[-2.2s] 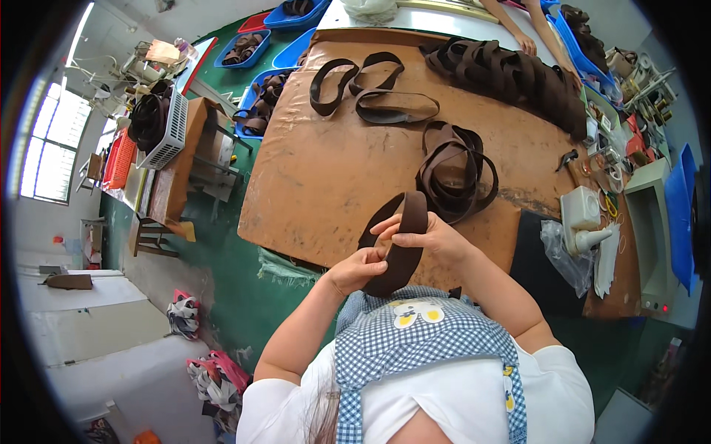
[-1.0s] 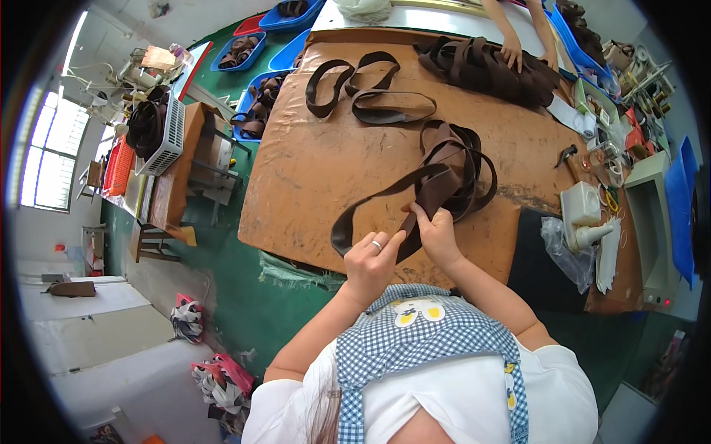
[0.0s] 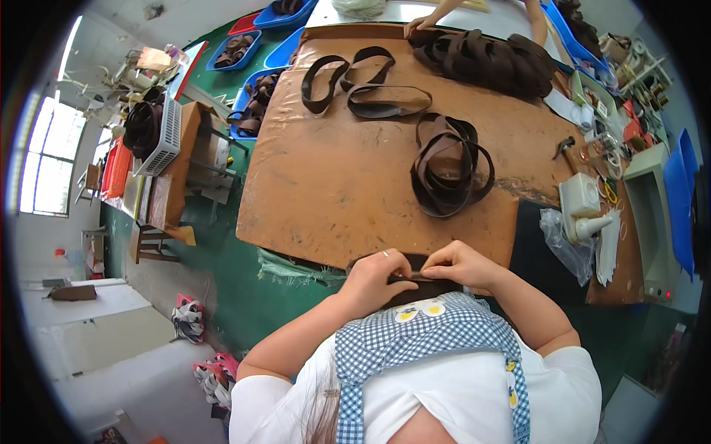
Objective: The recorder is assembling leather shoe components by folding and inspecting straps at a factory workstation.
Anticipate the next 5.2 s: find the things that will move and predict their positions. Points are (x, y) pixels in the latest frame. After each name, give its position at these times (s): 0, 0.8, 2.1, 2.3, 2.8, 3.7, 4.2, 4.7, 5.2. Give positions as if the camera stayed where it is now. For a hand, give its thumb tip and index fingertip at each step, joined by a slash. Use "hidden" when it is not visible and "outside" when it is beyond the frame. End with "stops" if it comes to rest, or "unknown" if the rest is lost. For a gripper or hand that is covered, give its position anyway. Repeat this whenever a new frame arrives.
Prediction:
brown leather strap loop: (409, 279) (407, 283) (404, 272) (399, 277) (399, 278) (414, 211) (452, 178) (466, 140) hidden
brown leather strap loop: (389, 103) (389, 103) (389, 103) (389, 103) (389, 103) (389, 103) (387, 104) (376, 116) (397, 210)
left hand: (410, 285)/(405, 276) (394, 283)/(384, 272) (387, 285)/(379, 274) (387, 283)/(377, 273) (384, 285)/(375, 273) (370, 218)/(367, 211) (389, 130)/(390, 118) (375, 147)/(368, 140) (386, 227)/(382, 219)
right hand: (426, 277)/(423, 277) (405, 271)/(404, 274) (408, 271)/(405, 271) (403, 273)/(400, 272) (403, 270)/(402, 271) (430, 260)/(430, 252) (440, 222)/(441, 211) (456, 177)/(464, 157) (411, 199)/(409, 202)

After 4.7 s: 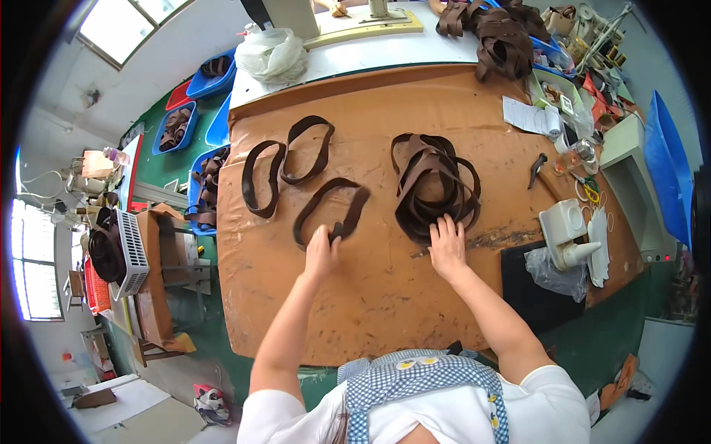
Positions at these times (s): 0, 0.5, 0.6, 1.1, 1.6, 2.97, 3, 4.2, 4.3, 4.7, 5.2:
brown leather strap loop: (331, 213) (378, 348) (369, 354) (392, 375) (391, 359) (417, 394) (417, 398) (411, 409) (417, 412) (416, 409) (404, 407)
left hand: (339, 239)/(330, 233) (372, 342)/(366, 333) (366, 343)/(360, 335) (380, 363)/(379, 353) (374, 355)/(376, 348) (395, 378)/(394, 373) (397, 378)/(396, 374) (397, 383)/(386, 379) (400, 385)/(391, 380) (399, 393)/(390, 389) (397, 394)/(387, 391)
right hand: (431, 247)/(434, 225) (389, 316)/(388, 317) (394, 330)/(393, 332) (391, 342)/(385, 335) (390, 340)/(383, 336) (443, 371)/(434, 372) (448, 374)/(438, 376) (404, 376)/(402, 375) (402, 381)/(401, 380) (407, 385)/(405, 380) (412, 380)/(410, 378)

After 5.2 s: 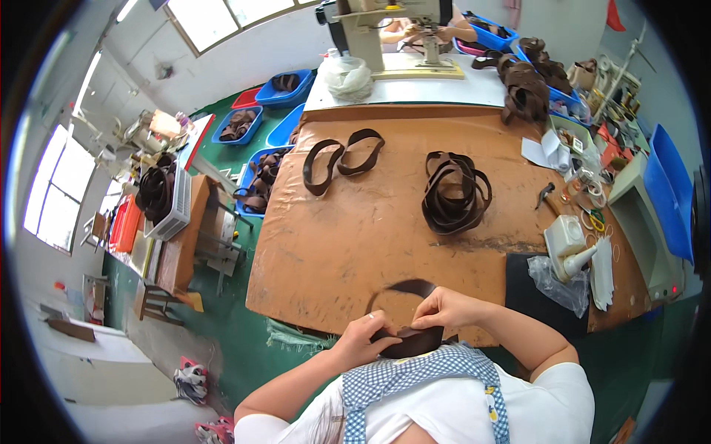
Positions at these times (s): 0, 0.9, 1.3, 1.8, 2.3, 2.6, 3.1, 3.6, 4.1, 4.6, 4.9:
brown leather strap loop: (408, 322) (395, 321) (391, 291) (394, 288) (387, 290) (392, 282) (386, 254) (442, 161) (473, 112) (490, 142) (486, 138)
left hand: (399, 341)/(391, 332) (387, 329)/(386, 319) (386, 315)/(387, 307) (388, 304)/(390, 297) (389, 300)/(389, 293) (387, 295)/(387, 289) (370, 267)/(368, 262) (352, 247)/(351, 243) (375, 270)/(375, 267) (367, 197)/(364, 187) (369, 186)/(364, 178)
right hand: (416, 326)/(414, 328) (408, 325)/(407, 327) (412, 319)/(410, 315) (414, 310)/(415, 303) (416, 299)/(413, 298) (424, 285)/(417, 291) (432, 299)/(428, 296) (447, 242)/(445, 235) (481, 164)/(483, 159) (499, 184)/(502, 174) (497, 188)/(499, 170)

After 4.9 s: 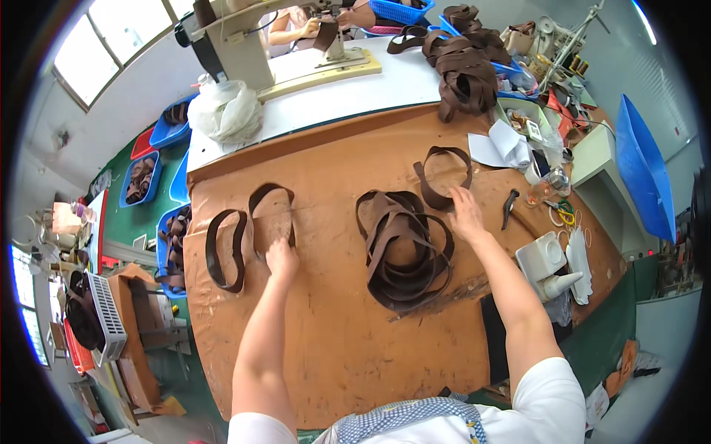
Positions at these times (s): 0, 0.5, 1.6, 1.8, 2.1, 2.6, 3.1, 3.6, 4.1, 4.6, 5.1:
brown leather strap loop: (443, 178) (428, 88) (433, 105) stops
brown leather strap loop: (272, 220) (316, 323) (387, 415) (379, 420) (379, 427) (365, 405) (365, 407) (360, 407) (394, 435) outside outside
left hand: (294, 248)/(284, 240) (338, 350)/(330, 345) (376, 443)/(386, 420) outside/(383, 421) (372, 443)/(380, 427) (362, 418)/(357, 411) (357, 420)/(351, 419) (365, 431)/(368, 424) (398, 438)/(395, 435) (407, 443)/(394, 439) outside/(389, 442)
right hand: (453, 213)/(453, 191) (435, 124)/(435, 106) (379, 420)/(373, 418) (380, 421)/(375, 418) (385, 428)/(379, 424) (367, 404)/(356, 406) (367, 393)/(357, 394) (369, 394)/(361, 391) (439, 418)/(434, 420) (415, 426)/(422, 426) (402, 436)/(402, 434)

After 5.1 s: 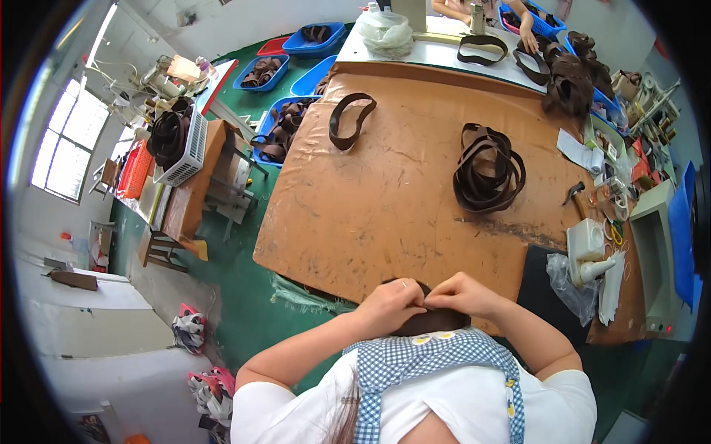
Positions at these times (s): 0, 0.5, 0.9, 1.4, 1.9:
brown leather strap loop: (425, 311) (421, 307) (422, 305) (419, 299) (412, 297)

